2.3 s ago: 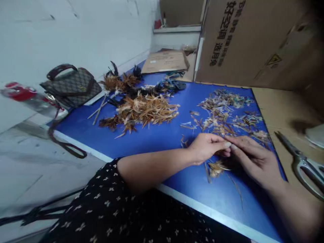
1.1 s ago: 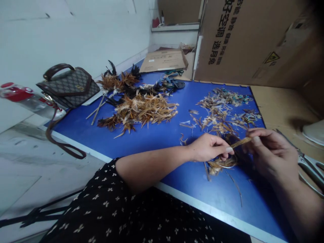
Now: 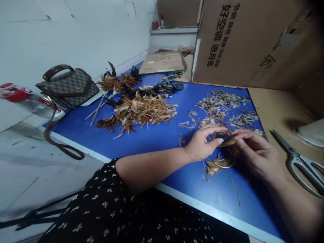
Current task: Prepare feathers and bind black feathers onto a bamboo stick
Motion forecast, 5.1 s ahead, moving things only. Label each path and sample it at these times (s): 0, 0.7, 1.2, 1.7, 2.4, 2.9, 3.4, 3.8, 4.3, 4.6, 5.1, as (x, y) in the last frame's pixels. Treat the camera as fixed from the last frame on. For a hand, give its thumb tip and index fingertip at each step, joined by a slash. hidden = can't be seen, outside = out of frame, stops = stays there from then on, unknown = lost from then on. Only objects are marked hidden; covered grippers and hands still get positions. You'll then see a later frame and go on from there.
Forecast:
small bunch of brown feathers: (224, 140) (224, 141) (222, 133) (200, 108) (204, 115) (220, 132) (217, 131) (209, 130) (219, 137) (220, 138) (210, 133)
thin pale brown feather: hidden hidden hidden (220, 166) (242, 127) (232, 132) (227, 137) (225, 136) hidden hidden hidden
left hand: (227, 140)/(229, 135) (235, 141)/(225, 144) (227, 132)/(227, 135) (201, 105)/(201, 107) (206, 112)/(206, 113) (226, 129)/(223, 133) (224, 125)/(221, 131) (217, 122)/(214, 128) (226, 132)/(223, 138) (226, 132)/(223, 139) (216, 124)/(212, 130)
right hand: (236, 141)/(235, 140) (229, 143)/(222, 137) (228, 145)/(225, 134) (221, 173)/(223, 169) (247, 135)/(247, 135) (238, 139)/(237, 139) (234, 142)/(231, 143) (234, 143)/(231, 140) (224, 147)/(221, 134) (230, 146)/(223, 148) (241, 142)/(237, 145)

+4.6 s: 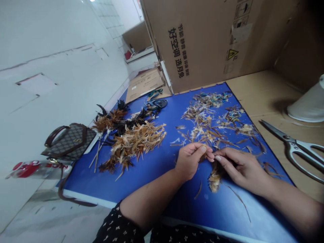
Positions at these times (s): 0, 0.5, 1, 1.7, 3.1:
small bunch of brown feathers: (207, 152) (196, 148) (194, 144) (215, 154) (217, 163)
left hand: (208, 146)/(210, 150) (198, 138)/(199, 143) (196, 138)/(197, 141) (216, 155)/(221, 154) (221, 163)/(221, 162)
right hand: (218, 158)/(213, 160) (226, 151)/(224, 154) (231, 143)/(231, 146) (215, 153)/(218, 156) (221, 158)/(220, 154)

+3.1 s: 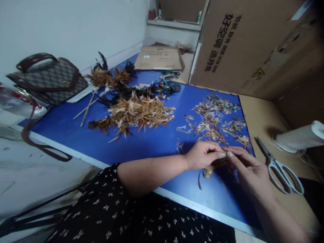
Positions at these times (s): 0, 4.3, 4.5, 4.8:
small bunch of brown feathers: (223, 157) (214, 147) (224, 164) (222, 178)
left hand: (231, 157)/(225, 157) (221, 141)/(222, 145) (229, 161)/(229, 166) (229, 179)/(227, 182)

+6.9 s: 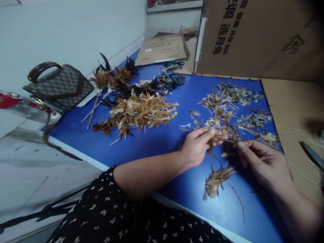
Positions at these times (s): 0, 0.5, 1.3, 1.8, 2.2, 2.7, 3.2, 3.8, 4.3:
small bunch of brown feathers: (212, 138) (223, 145) (226, 148) (226, 149) (226, 149) (211, 135) (212, 134) (232, 147) (231, 152)
small tan feather: hidden hidden hidden hidden hidden (221, 150) (225, 146) (237, 147) hidden
left hand: (219, 128)/(216, 133) (232, 141)/(224, 147) (235, 145)/(226, 150) (236, 147)/(227, 152) (237, 148)/(226, 153) (219, 127)/(214, 135) (219, 127)/(214, 135) (237, 149)/(232, 151) (238, 153)/(234, 155)
right hand: (236, 144)/(238, 152) (238, 146)/(236, 142) (231, 150)/(230, 149) (231, 150)/(231, 149) (232, 150)/(229, 146) (245, 146)/(243, 143) (231, 149)/(232, 151) (235, 152)/(230, 154) (237, 151)/(234, 149)

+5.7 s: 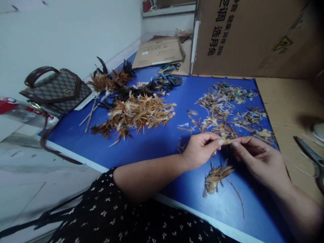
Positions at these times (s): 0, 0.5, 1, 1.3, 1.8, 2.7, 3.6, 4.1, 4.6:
small bunch of brown feathers: (224, 142) (224, 142) (226, 144) (225, 141) (227, 144) (227, 144) (227, 145) (229, 146) (229, 149)
left hand: (230, 141)/(222, 143) (229, 139)/(221, 142) (233, 145)/(226, 147) (231, 142)/(223, 143) (232, 144)/(225, 146) (233, 144)/(226, 147) (237, 151)/(227, 150) (239, 154)/(228, 154) (239, 157)/(228, 154)

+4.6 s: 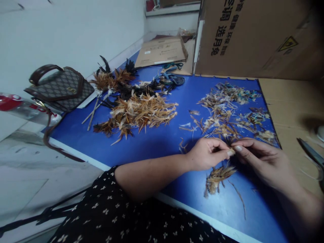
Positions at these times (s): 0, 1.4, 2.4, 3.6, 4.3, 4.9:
small bunch of brown feathers: (231, 150) (227, 146) (227, 148) (226, 147) (215, 139) (229, 145)
narrow brown feather: hidden hidden hidden (280, 143) (266, 137) (238, 142)
left hand: (242, 158)/(230, 155) (237, 145)/(225, 147) (236, 146)/(226, 151) (236, 143)/(227, 145) (224, 128)/(219, 134) (234, 142)/(228, 144)
right hand: (234, 148)/(233, 147) (234, 146)/(231, 142) (231, 150)/(225, 144) (279, 141)/(282, 144) (279, 136)/(279, 137) (242, 148)/(242, 147)

